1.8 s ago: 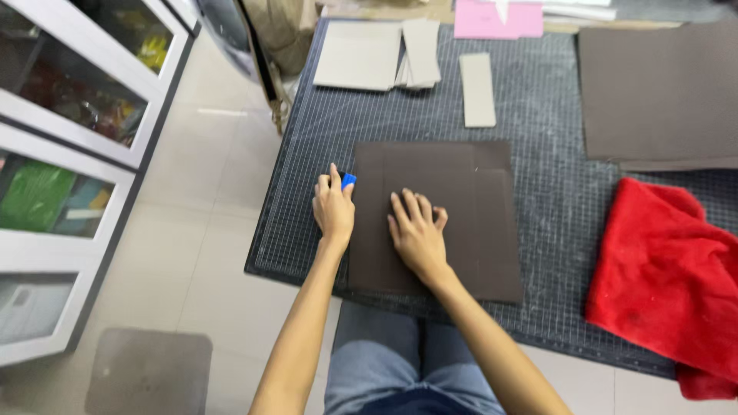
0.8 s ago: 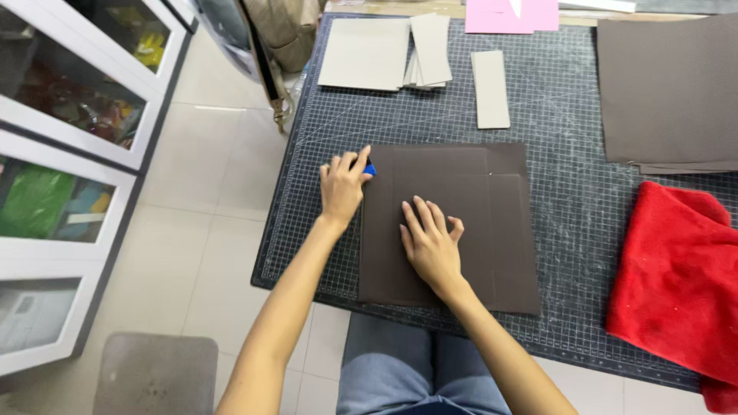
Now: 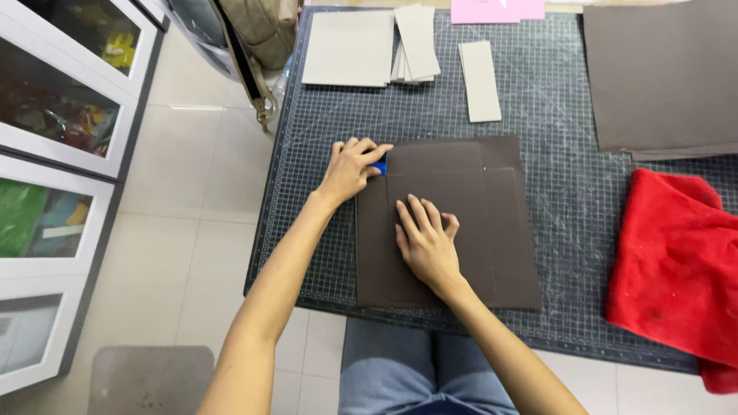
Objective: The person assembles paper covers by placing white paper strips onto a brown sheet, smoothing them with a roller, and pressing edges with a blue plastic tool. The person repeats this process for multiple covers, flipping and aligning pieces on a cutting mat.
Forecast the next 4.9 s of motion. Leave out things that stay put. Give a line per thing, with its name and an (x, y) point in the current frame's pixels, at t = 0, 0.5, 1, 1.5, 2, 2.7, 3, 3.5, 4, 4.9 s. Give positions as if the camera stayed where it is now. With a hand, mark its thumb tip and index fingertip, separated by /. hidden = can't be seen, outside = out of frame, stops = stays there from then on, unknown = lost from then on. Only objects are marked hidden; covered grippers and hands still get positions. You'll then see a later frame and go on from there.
blue plastic scraper tool: (377, 167) (340, 280) (355, 276) (363, 302) (411, 300) (426, 280) (396, 220) (385, 239) (375, 262) (359, 269)
left hand: (379, 170)/(390, 146) (351, 299)/(359, 280) (371, 298)/(377, 273) (375, 324)/(388, 301) (402, 306)/(387, 281) (401, 309)/(400, 288) (396, 305)/(400, 288) (394, 303)/(400, 287) (396, 303)/(400, 286) (397, 311)/(401, 299)
right hand: (400, 227)/(403, 202) (401, 227)/(404, 204) (402, 228)/(404, 203) (404, 224)/(407, 200) (417, 291)/(401, 268) (423, 287)/(417, 258) (405, 223)/(397, 207) (388, 239)/(378, 222) (380, 252)/(367, 236) (366, 260)/(355, 242)

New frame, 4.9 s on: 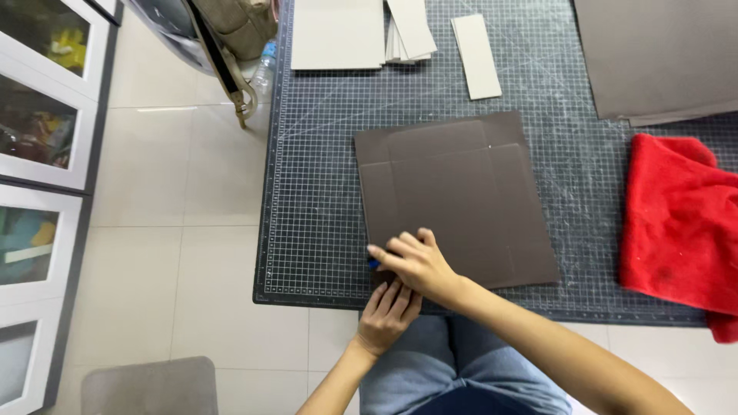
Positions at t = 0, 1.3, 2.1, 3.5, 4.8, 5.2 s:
blue plastic scraper tool: (376, 262) (404, 249) (464, 145) (493, 182) (468, 141) (435, 123)
right hand: (381, 252)/(370, 235) (418, 247)/(406, 226) (471, 157)/(465, 135) (510, 176)/(502, 155) (458, 148)/(471, 130) (432, 130)/(443, 112)

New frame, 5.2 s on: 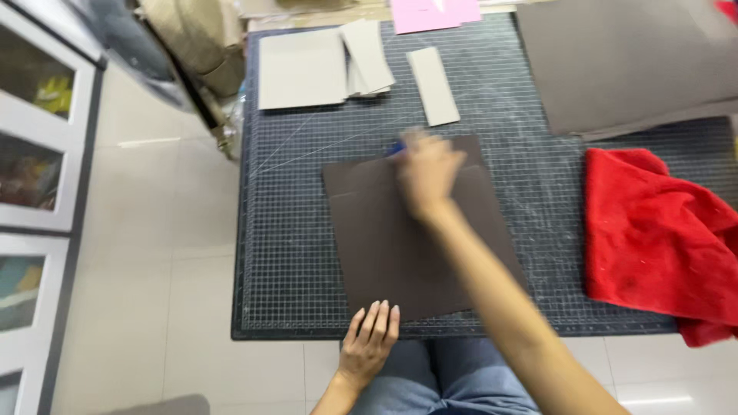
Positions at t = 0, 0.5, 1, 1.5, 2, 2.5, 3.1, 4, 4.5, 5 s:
blue plastic scraper tool: (399, 149) (425, 136) (442, 134) (473, 168) (460, 163) (400, 163) (342, 267) (336, 231) (373, 203) (426, 167)
right hand: (397, 155)/(406, 138) (413, 140)/(424, 126) (428, 139)/(440, 125) (460, 183)/(469, 165) (460, 174)/(466, 151) (410, 169)/(399, 148) (355, 263)/(338, 246) (348, 227)/(333, 207) (392, 202)/(379, 179) (440, 156)/(426, 137)

